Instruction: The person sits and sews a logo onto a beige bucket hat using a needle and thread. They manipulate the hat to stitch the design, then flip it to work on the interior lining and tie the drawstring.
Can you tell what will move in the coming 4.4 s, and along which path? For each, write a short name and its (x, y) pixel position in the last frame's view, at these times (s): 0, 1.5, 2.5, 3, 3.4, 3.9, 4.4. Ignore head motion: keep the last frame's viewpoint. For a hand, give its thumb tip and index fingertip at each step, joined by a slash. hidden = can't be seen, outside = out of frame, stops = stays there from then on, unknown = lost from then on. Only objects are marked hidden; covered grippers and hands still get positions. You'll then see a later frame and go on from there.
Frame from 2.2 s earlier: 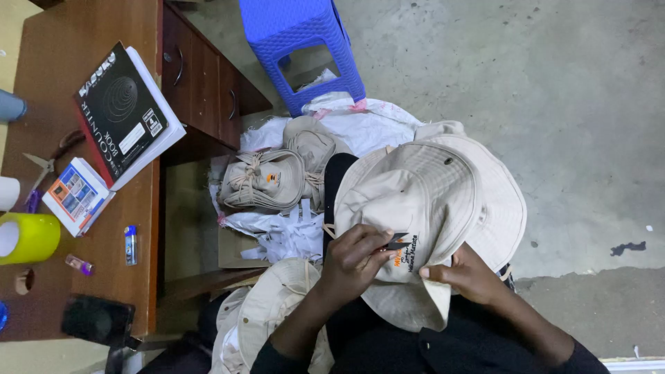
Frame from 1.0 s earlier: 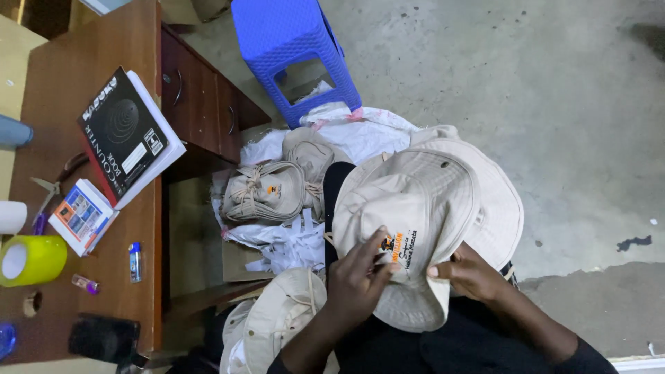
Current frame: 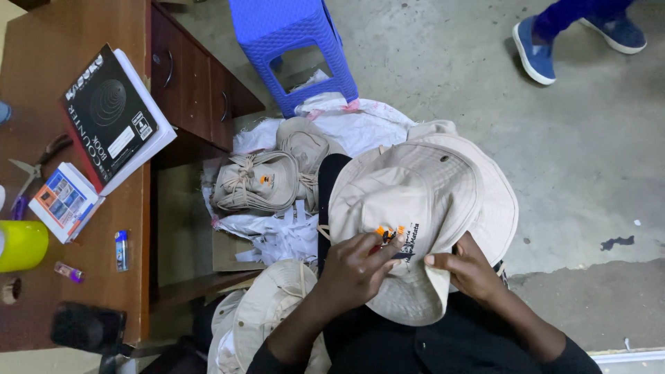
beige bucket hat with logo: (403, 229) (402, 227) (401, 226) (399, 218) (406, 212) (439, 115) (412, 183)
small black thread snips: (397, 255) (401, 250) (393, 246) (363, 253) (338, 258) (305, 265) hidden
left hand: (389, 265)/(401, 240) (399, 260)/(406, 242) (394, 252)/(399, 239) (393, 279)/(403, 271) (326, 220)/(312, 187) (319, 243)/(336, 224) (305, 201)/(295, 177)
right hand: (435, 264)/(430, 230) (440, 269)/(426, 227) (435, 263)/(421, 222) (435, 248)/(423, 209) (438, 246)/(435, 202) (417, 206)/(408, 193) (430, 219)/(431, 190)

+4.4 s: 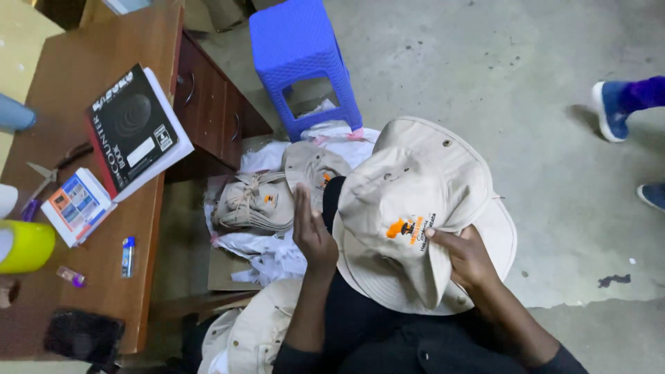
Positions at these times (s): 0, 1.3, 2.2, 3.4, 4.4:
beige bucket hat with logo: (414, 203) (399, 193) (398, 193) (388, 198) (403, 212)
small black thread snips: hidden hidden (367, 208) (355, 195) (381, 217)
left hand: (314, 210)/(306, 187) (383, 211)/(386, 204) (381, 207)/(384, 207) (380, 197)/(378, 200) (394, 221)/(396, 205)
right hand: (429, 238)/(431, 210) (392, 262)/(398, 236) (411, 210)/(410, 207) (406, 199)/(405, 201) (401, 217)/(394, 211)

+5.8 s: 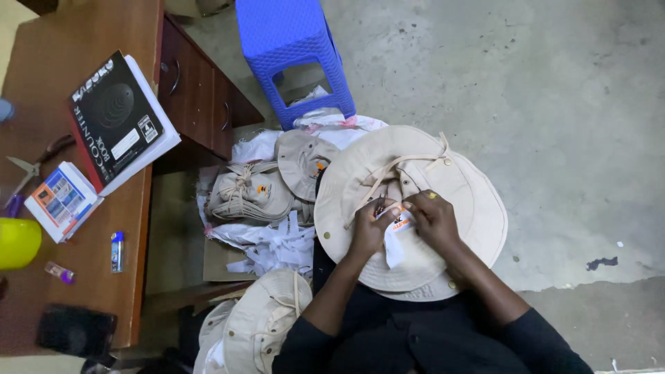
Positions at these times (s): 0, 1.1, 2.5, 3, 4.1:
beige bucket hat with logo: (393, 208) (395, 214) (274, 214) (271, 340) (262, 331)
beige bucket hat with logo: (483, 223) (483, 223) (483, 223) (483, 223) (423, 217)
small black thread snips: (378, 211) (378, 216) (240, 231) hidden (353, 221)
white backing scrap: hidden hidden (449, 254) (442, 257) (378, 252)
left hand: (401, 213)/(398, 208) (399, 220)/(392, 220) (246, 221)/(246, 221) (271, 329)/(271, 331) (367, 226)/(365, 217)
right hand: (406, 204)/(407, 207) (410, 249)/(411, 254) (434, 224)/(439, 240) (423, 227)/(431, 246) (387, 231)/(372, 228)

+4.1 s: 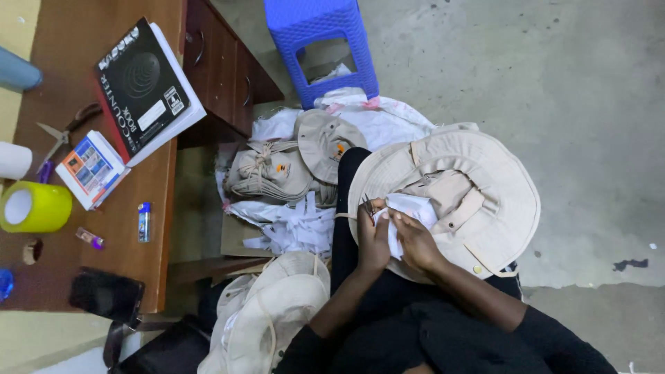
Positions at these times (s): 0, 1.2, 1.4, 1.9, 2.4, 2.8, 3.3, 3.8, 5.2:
beige bucket hat with logo: (447, 206) (547, 151) (498, 192) (440, 206) (439, 206) (435, 206) (431, 205) stops
small black thread snips: (368, 207) (324, 204) (365, 228) (403, 211) (432, 235) (432, 237) (430, 238) (430, 240) (434, 234)
left hand: (382, 213)/(381, 204) (334, 197)/(347, 188) (387, 217)/(397, 204) (423, 231)/(411, 186) (426, 246)/(429, 215) (425, 248)/(429, 220) (420, 251)/(429, 221) (422, 251)/(430, 223) (433, 240)/(438, 224)
right hand: (403, 219)/(387, 215) (510, 189)/(502, 185) (509, 194)/(500, 189) (482, 220)/(469, 215) (450, 235)/(451, 205) (451, 232)/(449, 203) (450, 228)/(449, 201) (449, 230)/(445, 204) (450, 218)/(449, 201)

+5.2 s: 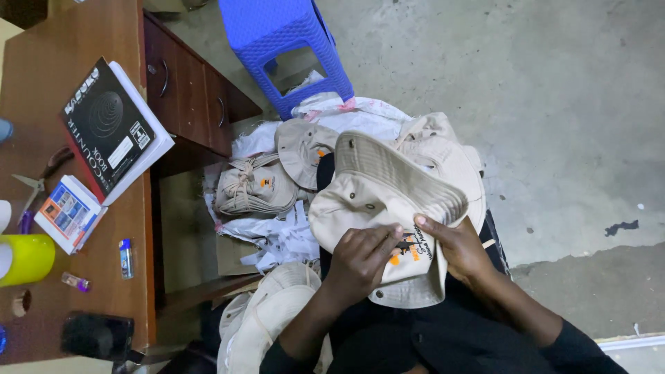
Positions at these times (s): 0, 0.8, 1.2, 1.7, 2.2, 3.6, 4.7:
beige bucket hat with logo: (390, 218) (388, 221) (386, 220) (388, 219) (388, 219) (386, 220) (415, 193)
small black thread snips: (401, 242) (403, 246) (401, 238) (397, 240) (399, 239) (390, 234) (399, 242)
left hand: (401, 248)/(403, 231) (388, 248)/(401, 237) (396, 244)/(400, 229) (392, 244)/(396, 227) (391, 244)/(395, 229) (387, 237)/(386, 220) (393, 255)/(392, 230)

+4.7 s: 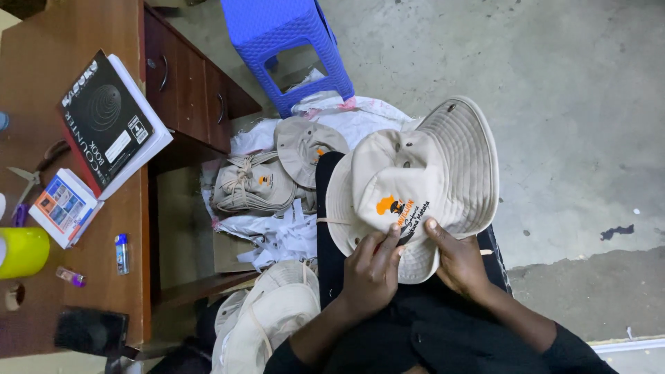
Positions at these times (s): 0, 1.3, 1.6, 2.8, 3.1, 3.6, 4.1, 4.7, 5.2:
right hand: (429, 224)/(424, 203) (430, 229)/(430, 203) (439, 225)/(420, 218) (439, 225)/(422, 219) (430, 233)/(420, 229) (436, 224)/(419, 225) stops

